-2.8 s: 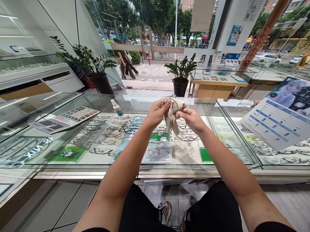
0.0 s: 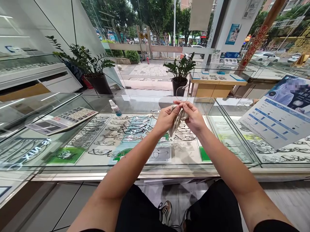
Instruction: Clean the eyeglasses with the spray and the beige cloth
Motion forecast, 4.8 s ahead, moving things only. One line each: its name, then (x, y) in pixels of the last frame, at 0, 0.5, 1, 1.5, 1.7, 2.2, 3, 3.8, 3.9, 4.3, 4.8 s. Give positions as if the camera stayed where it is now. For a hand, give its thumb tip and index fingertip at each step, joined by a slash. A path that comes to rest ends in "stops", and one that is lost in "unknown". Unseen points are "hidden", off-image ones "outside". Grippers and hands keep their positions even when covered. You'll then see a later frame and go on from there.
beige cleaning cloth: (177, 117) (178, 112) (180, 119) (181, 118) (178, 115) (110, 120) (77, 142) stops
thin light metal-framed eyeglasses: (180, 108) (181, 106) (181, 106) (182, 108) (182, 107) (194, 99) (184, 94) (187, 82) (188, 81) (188, 84) (185, 67)
left hand: (183, 106)/(182, 113) (187, 112)/(184, 111) (183, 107)/(185, 110) (184, 107)/(183, 112) (181, 106)/(178, 115) (98, 100)/(109, 100) (116, 111)/(112, 97) (187, 96)/(189, 64) (184, 93)/(188, 68) (184, 94)/(187, 77) (182, 84)/(178, 59)
right hand: (182, 104)/(180, 106) (183, 104)/(180, 106) (183, 104)/(179, 107) (185, 104)/(182, 106) (188, 102)/(185, 104) (201, 94)/(198, 97) (182, 89)/(183, 94) (198, 81)/(203, 92) (197, 83)/(203, 93) (196, 83)/(203, 94) (201, 73)/(203, 56)

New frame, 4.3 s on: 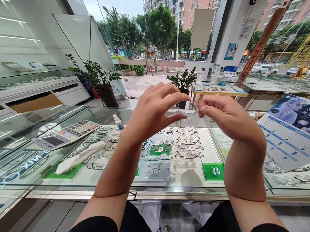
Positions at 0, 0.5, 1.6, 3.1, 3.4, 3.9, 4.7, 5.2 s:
thin light metal-framed eyeglasses: (190, 107) (187, 94) (184, 86) (184, 86) (185, 86) stops
left hand: (187, 116)/(190, 101) (185, 109)/(181, 87) (177, 96)/(161, 74) (181, 94)/(166, 78) (179, 93)/(166, 77) (179, 91)/(165, 73) (180, 90)/(164, 71) (181, 94)/(162, 71)
right hand: (198, 107)/(206, 117) (203, 101)/(205, 86) (198, 96)/(202, 76) (199, 95)/(202, 80) (200, 94)/(203, 78) (199, 92)/(204, 74) (197, 92)/(202, 76) (197, 92)/(201, 76)

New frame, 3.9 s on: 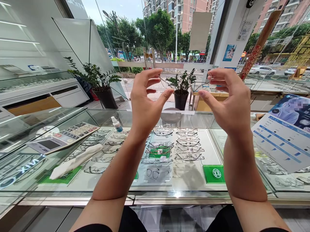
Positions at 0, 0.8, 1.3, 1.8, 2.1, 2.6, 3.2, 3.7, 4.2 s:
right hand: (199, 91)/(204, 73) (197, 92)/(201, 76) (197, 92)/(201, 76) (196, 92)/(199, 74) (197, 92)/(200, 75) (196, 91)/(200, 76) (195, 93)/(199, 80) (197, 91)/(199, 78) (209, 81)/(204, 83)

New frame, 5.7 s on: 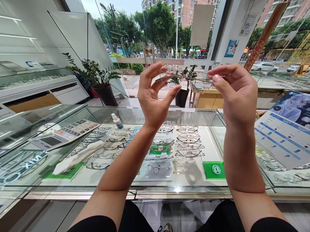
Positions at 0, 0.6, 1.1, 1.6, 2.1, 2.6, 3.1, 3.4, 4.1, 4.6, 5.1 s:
thin light metal-framed eyeglasses: (186, 77) (188, 92) (190, 87) (187, 90) (180, 89) (172, 104) (166, 127) stops
left hand: (181, 89)/(161, 56) (192, 99)/(186, 67) (185, 90)/(174, 68) (197, 96)/(192, 104) (188, 90)/(180, 96) (165, 107)/(165, 108) (164, 131)/(164, 133) (163, 135)/(163, 136) (162, 136)/(163, 137) (160, 131)/(163, 134) (161, 131)/(166, 131)
right hand: (212, 78)/(212, 75) (193, 93)/(195, 96) (194, 90)/(195, 91) (186, 93)/(188, 94) (182, 97)/(179, 97) (195, 98)/(215, 113) (203, 115)/(213, 121) (205, 116)/(211, 122) stops

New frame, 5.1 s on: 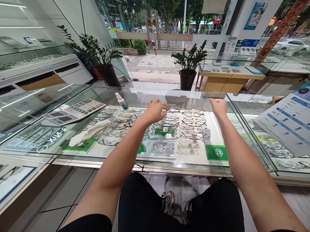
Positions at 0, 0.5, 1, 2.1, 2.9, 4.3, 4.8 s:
black-framed eyeglasses: hidden (185, 101) (181, 103) (180, 105) (174, 101) (198, 98) (202, 95)
left hand: (165, 112)/(170, 113) (176, 112)/(188, 102) (182, 107)/(180, 108) (183, 107)/(179, 111) (178, 101)/(175, 106) (133, 84)/(135, 88) (126, 97)/(113, 93)
right hand: (210, 100)/(217, 106) (182, 104)/(188, 109) (181, 107)/(184, 111) (185, 105)/(198, 99) (195, 111)/(193, 104) (192, 100)/(187, 100) (202, 95)/(195, 95)

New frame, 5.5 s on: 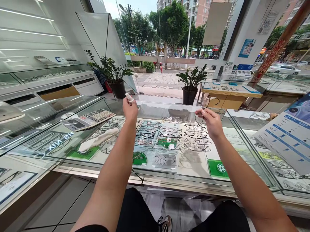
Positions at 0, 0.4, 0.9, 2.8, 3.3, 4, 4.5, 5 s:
black-framed eyeglasses: (203, 110) (198, 113) (187, 120) (191, 117) stops
small spray bottle: (131, 101) (169, 110) (175, 117) hidden (136, 110) (133, 110) (134, 113) (134, 113)
left hand: (137, 98)/(135, 98) (169, 103)/(174, 102) (177, 111)/(177, 119) unknown
right hand: (201, 111)/(197, 112) (196, 114)/(191, 117) (186, 121)/(183, 127) (190, 117)/(185, 121) stops

